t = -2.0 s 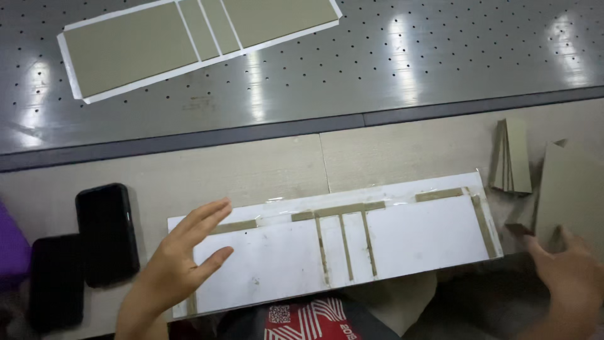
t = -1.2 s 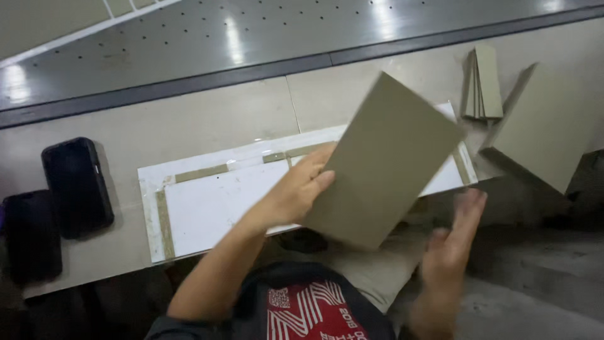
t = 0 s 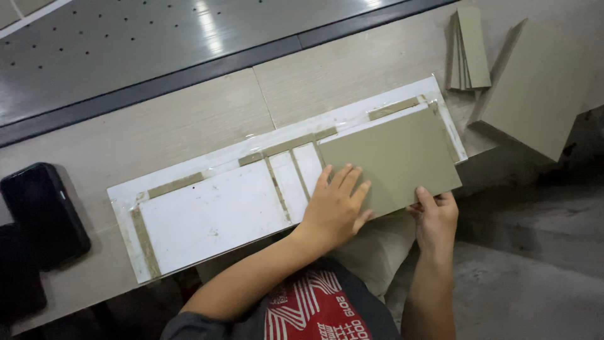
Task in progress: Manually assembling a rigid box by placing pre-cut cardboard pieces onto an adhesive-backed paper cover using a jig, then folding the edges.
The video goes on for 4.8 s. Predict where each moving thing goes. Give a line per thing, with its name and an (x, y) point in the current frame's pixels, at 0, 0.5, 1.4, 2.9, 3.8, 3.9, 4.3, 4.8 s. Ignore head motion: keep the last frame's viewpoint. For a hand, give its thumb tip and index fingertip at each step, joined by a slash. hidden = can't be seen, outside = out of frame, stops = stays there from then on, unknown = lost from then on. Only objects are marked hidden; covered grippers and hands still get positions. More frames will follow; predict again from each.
large grey cardboard panel: (536, 90) (536, 90) (536, 90) (201, 250) (193, 241) (197, 236) stops
narrow grey cardboard strip: (475, 47) (475, 47) (475, 47) (475, 47) (475, 47) (475, 47) (479, 37) (315, 183)
left hand: (369, 212)/(367, 183) (366, 197)/(360, 169) (362, 196)/(359, 169) (164, 237)/(174, 229) (232, 238)/(221, 220) (223, 236)/(207, 209) (186, 233)/(153, 203) (290, 217)/(296, 190)
right hand: (420, 191)/(427, 185) (418, 183)/(424, 184) (407, 148)/(416, 133) (270, 258)/(244, 257) (297, 238)/(308, 239) (384, 125)/(386, 112) (466, 72)/(499, 49) (327, 219)/(332, 200)

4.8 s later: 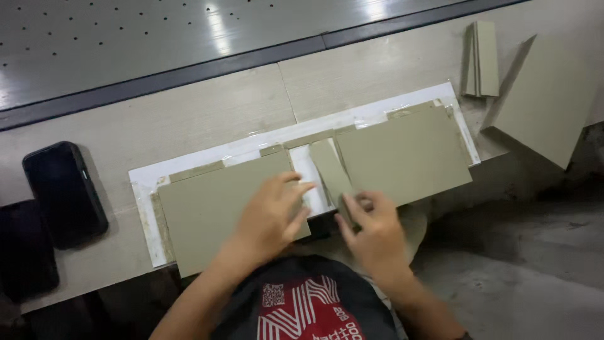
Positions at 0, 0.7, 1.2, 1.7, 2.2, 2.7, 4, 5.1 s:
narrow grey cardboard strip: (487, 59) (487, 59) (487, 59) (487, 52) (484, 50) (347, 167) (311, 187) (309, 188)
left hand: (307, 210)/(314, 184) (336, 191)/(335, 169) (334, 189)/(333, 164) (333, 164)/(334, 150) (308, 181)/(314, 158) (297, 193)/(298, 171) (316, 194)/(309, 162) (301, 185)/(296, 164)
right hand: (341, 215)/(347, 196) (335, 213)/(341, 199) (332, 212)/(341, 194) (480, 76)/(505, 71) (479, 74)/(505, 57) (351, 201)/(356, 182) (339, 185)/(328, 172) (326, 182)/(309, 179)

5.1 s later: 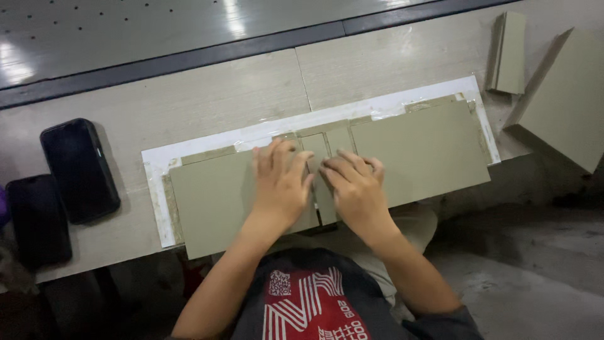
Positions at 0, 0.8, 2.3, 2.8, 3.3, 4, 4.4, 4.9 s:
red printed paper cover: hidden hidden hidden (421, 132) (370, 128) (337, 187) (337, 190) (341, 192)
left hand: (312, 176)/(308, 155) (274, 186)/(260, 156) (239, 129)/(234, 109) (215, 70)/(205, 60) (78, 163)/(78, 140) (162, 198)/(163, 185) (164, 200)/(165, 185) (172, 202)/(173, 186)
right hand: (337, 175)/(321, 170) (346, 172)/(330, 153) unknown

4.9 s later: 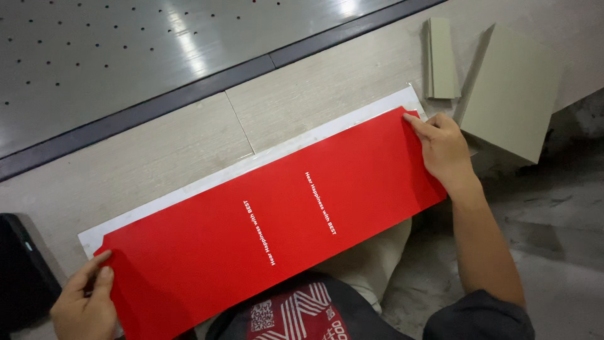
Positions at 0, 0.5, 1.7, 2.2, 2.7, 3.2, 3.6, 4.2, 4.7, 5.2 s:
red printed paper cover: (286, 219) (290, 218) (309, 210) (311, 211) (310, 213) (315, 211) (311, 210) (304, 212) (296, 212) (295, 209)
left hand: (107, 270)/(105, 252) (115, 271)/(117, 253) (120, 269)/(126, 244) (125, 267)/(133, 245) (129, 267)/(133, 245) (130, 268)/(134, 244) (126, 268)/(130, 243) (137, 265)/(133, 244) (131, 266)/(124, 248) (136, 262)/(120, 245)
right hand: (423, 128)/(407, 114) (423, 130)/(405, 115) (430, 123)/(416, 110) (432, 125)/(419, 111) (427, 129)/(415, 112) (435, 125)/(422, 110) (430, 124)/(419, 109) (431, 124)/(419, 113) (422, 123)/(410, 113) (426, 125)/(414, 113)

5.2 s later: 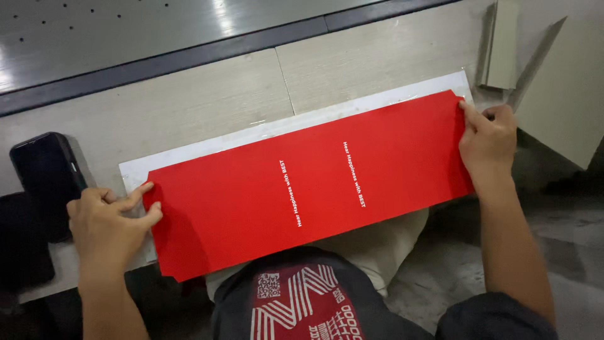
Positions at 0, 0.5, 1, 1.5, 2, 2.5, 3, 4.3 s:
red printed paper cover: (318, 184) (318, 182) (318, 182) (318, 182) (318, 182) (318, 182) (318, 182) (268, 122)
left hand: (158, 205)/(145, 186) (182, 188)/(177, 167) (269, 177)/(245, 135) (211, 187)/(167, 155) (209, 212)/(169, 184) (302, 181)/(272, 142) (243, 206)/(201, 177) (76, 186)/(54, 177)
right hand: (475, 118)/(463, 103) (447, 121)/(445, 93) (323, 146)/(328, 107) (414, 116)/(441, 80) (412, 158)/(433, 126) (307, 138)/(309, 96) (360, 145)/(380, 99) (500, 81)/(500, 72)

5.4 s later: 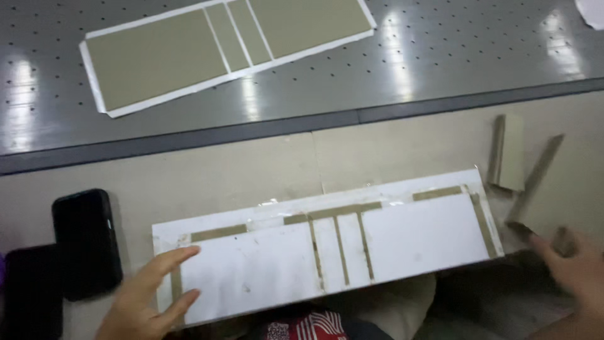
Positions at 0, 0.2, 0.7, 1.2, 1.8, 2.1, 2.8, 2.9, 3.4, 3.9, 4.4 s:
large grey cardboard panel: (569, 194) (570, 200) (466, 245) (424, 273) (425, 250) (425, 243) (430, 248) stops
large grey cardboard panel: hidden hidden (585, 213) (585, 213) (585, 213) (585, 213) (585, 213) (585, 213) outside (273, 269) (250, 292)
left hand: (197, 293)/(196, 249) (256, 306)/(262, 269) (439, 298)/(428, 248) (403, 277)/(381, 271) (388, 306)/(387, 263) (397, 295)/(401, 264) (382, 260)/(399, 239) (384, 259)/(400, 242) (407, 301)/(418, 271) (220, 286)/(223, 262) (203, 281)/(160, 262)
right hand: (523, 242)/(569, 234) (539, 261)/(563, 242) (480, 313)/(472, 301) (439, 289)/(422, 293) (434, 277)/(434, 291) (423, 266)/(419, 267) (565, 276)/outside (548, 257)/(596, 232) outside outside (284, 331)/(271, 323)

